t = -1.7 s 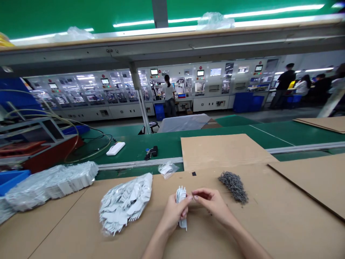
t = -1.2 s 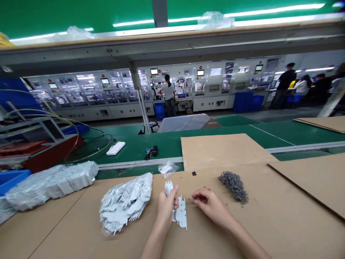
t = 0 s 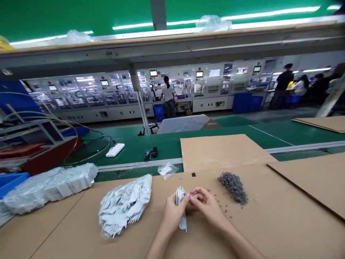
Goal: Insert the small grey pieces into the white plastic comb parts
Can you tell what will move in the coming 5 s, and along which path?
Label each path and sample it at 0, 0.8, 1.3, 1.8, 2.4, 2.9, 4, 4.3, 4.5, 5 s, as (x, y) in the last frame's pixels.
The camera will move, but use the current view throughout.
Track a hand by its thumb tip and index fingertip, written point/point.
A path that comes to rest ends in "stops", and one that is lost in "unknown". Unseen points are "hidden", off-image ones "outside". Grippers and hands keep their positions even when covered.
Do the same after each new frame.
left hand: (189, 195)/(188, 198) (183, 191)/(182, 196) (187, 195)/(186, 199) (185, 193)/(184, 198) (184, 193)/(184, 197) (188, 196)/(186, 200) (185, 196)/(182, 200) (186, 197)/(183, 201) (187, 196)/(185, 196) (189, 196)/(188, 200)
right hand: (193, 197)/(192, 195) (191, 204)/(189, 204) (191, 201)/(194, 198) (190, 205)/(191, 204) (191, 203)/(191, 202) (192, 206)/(194, 208) (203, 195)/(202, 194) (204, 193)/(203, 194) (200, 192)/(200, 195) (192, 196)/(191, 196)

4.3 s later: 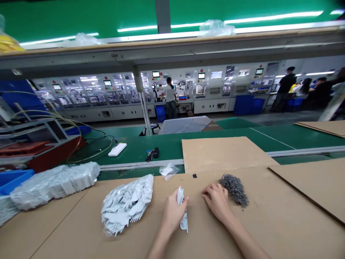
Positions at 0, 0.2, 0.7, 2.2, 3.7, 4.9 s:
left hand: (187, 197)/(184, 201) (188, 196)/(186, 197) (190, 197)/(189, 200) (185, 193)/(185, 198) (179, 200)/(180, 201) (191, 198)/(191, 201)
right hand: (205, 194)/(204, 195) (201, 193)/(201, 196) (194, 197)/(192, 197) (192, 200)/(190, 205) (212, 188)/(210, 187) (196, 198)/(197, 196)

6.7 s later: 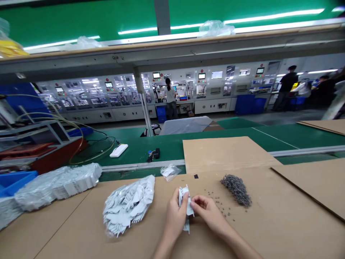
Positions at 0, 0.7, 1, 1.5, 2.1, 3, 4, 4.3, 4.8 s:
left hand: (187, 195)/(187, 199) (186, 195)/(186, 199) (182, 199)/(181, 202) (192, 196)/(191, 204) (193, 197)/(190, 201) (186, 194)/(187, 199) (185, 193)/(185, 198) (189, 195)/(188, 201) (183, 199)/(181, 203)
right hand: (193, 202)/(192, 206) (199, 196)/(198, 200) (210, 190)/(208, 188) (198, 195)/(196, 196) (197, 198)/(194, 197) (193, 202)/(191, 204) (192, 204)/(191, 207) (193, 205)/(193, 207) (210, 189)/(209, 189)

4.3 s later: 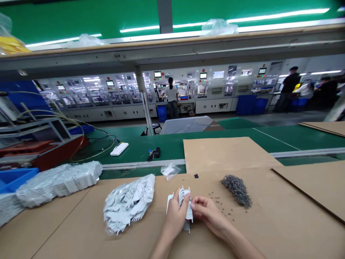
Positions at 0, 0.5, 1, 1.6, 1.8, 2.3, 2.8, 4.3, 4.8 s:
bunch of white plastic comb parts: (185, 200) (182, 196) (181, 195) (182, 195) (183, 196) (186, 197) (184, 198) (186, 197) (187, 200)
left hand: (189, 195)/(188, 200) (182, 199)/(181, 202) (186, 197)/(183, 201) (187, 198)/(186, 201) (189, 196)/(189, 200) (191, 195)/(192, 201) (187, 193)/(189, 198) stops
right hand: (193, 204)/(193, 207) (210, 189)/(209, 189) (210, 192)/(209, 194) (215, 193)/(211, 194) (206, 192)/(203, 191) (196, 200)/(193, 200) (195, 202)/(193, 204) (195, 205)/(191, 204) (198, 200)/(195, 201)

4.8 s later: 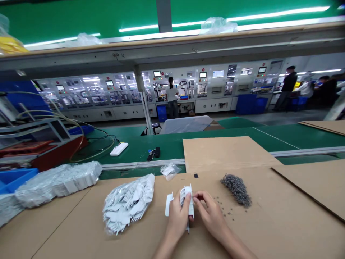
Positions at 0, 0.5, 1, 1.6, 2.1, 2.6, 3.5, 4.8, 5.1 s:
bunch of white plastic comb parts: (187, 199) (184, 197) (185, 197) (186, 198) (185, 198) (187, 199) (180, 193) (184, 197) (185, 200)
left hand: (189, 195)/(190, 198) (187, 194)/(187, 200) (187, 194)/(187, 200) (189, 195)/(190, 200) (187, 193)/(188, 199) (190, 196)/(190, 200) (185, 193)/(182, 201) (186, 192)/(190, 198) (186, 191)/(189, 197)
right hand: (197, 200)/(194, 201) (195, 204)/(191, 205) (196, 205)/(192, 204) (196, 203)/(192, 203) (193, 201)/(193, 205) (195, 200)/(195, 205) (210, 194)/(211, 197) (198, 199)/(196, 200) (197, 200)/(194, 201)

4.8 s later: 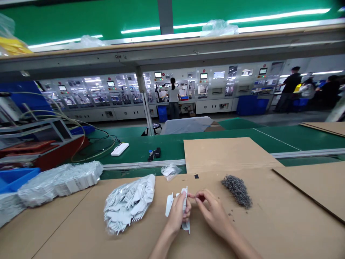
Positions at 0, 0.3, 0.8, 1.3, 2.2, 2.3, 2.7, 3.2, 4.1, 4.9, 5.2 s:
bunch of white plastic comb parts: (184, 197) (186, 200) (189, 203) (189, 203) (187, 201) (185, 200) (187, 202) (189, 203) (182, 203) (194, 202) outside
small stack of white plastic comb parts: (186, 224) (186, 224) (186, 224) (186, 224) (186, 224) (186, 224) (186, 224) (186, 224) (186, 224) (195, 213) outside
left hand: (186, 192)/(191, 198) (187, 192)/(190, 198) (192, 195)/(194, 196) (191, 195)/(191, 197) (188, 195)/(190, 200) (186, 195)/(188, 199) (189, 196)/(190, 202) (190, 197)/(192, 203) (182, 204)/(180, 207) (193, 216)/(193, 205) outside
right hand: (199, 200)/(197, 201) (198, 200)/(195, 202) (197, 202)/(194, 203) (198, 202)/(195, 202) (195, 200)/(195, 202) (194, 202)/(193, 206) (192, 204)/(192, 208) (195, 208)/(195, 209) (191, 208)/(188, 209) (207, 196)/(204, 192) (198, 209)/(195, 206)

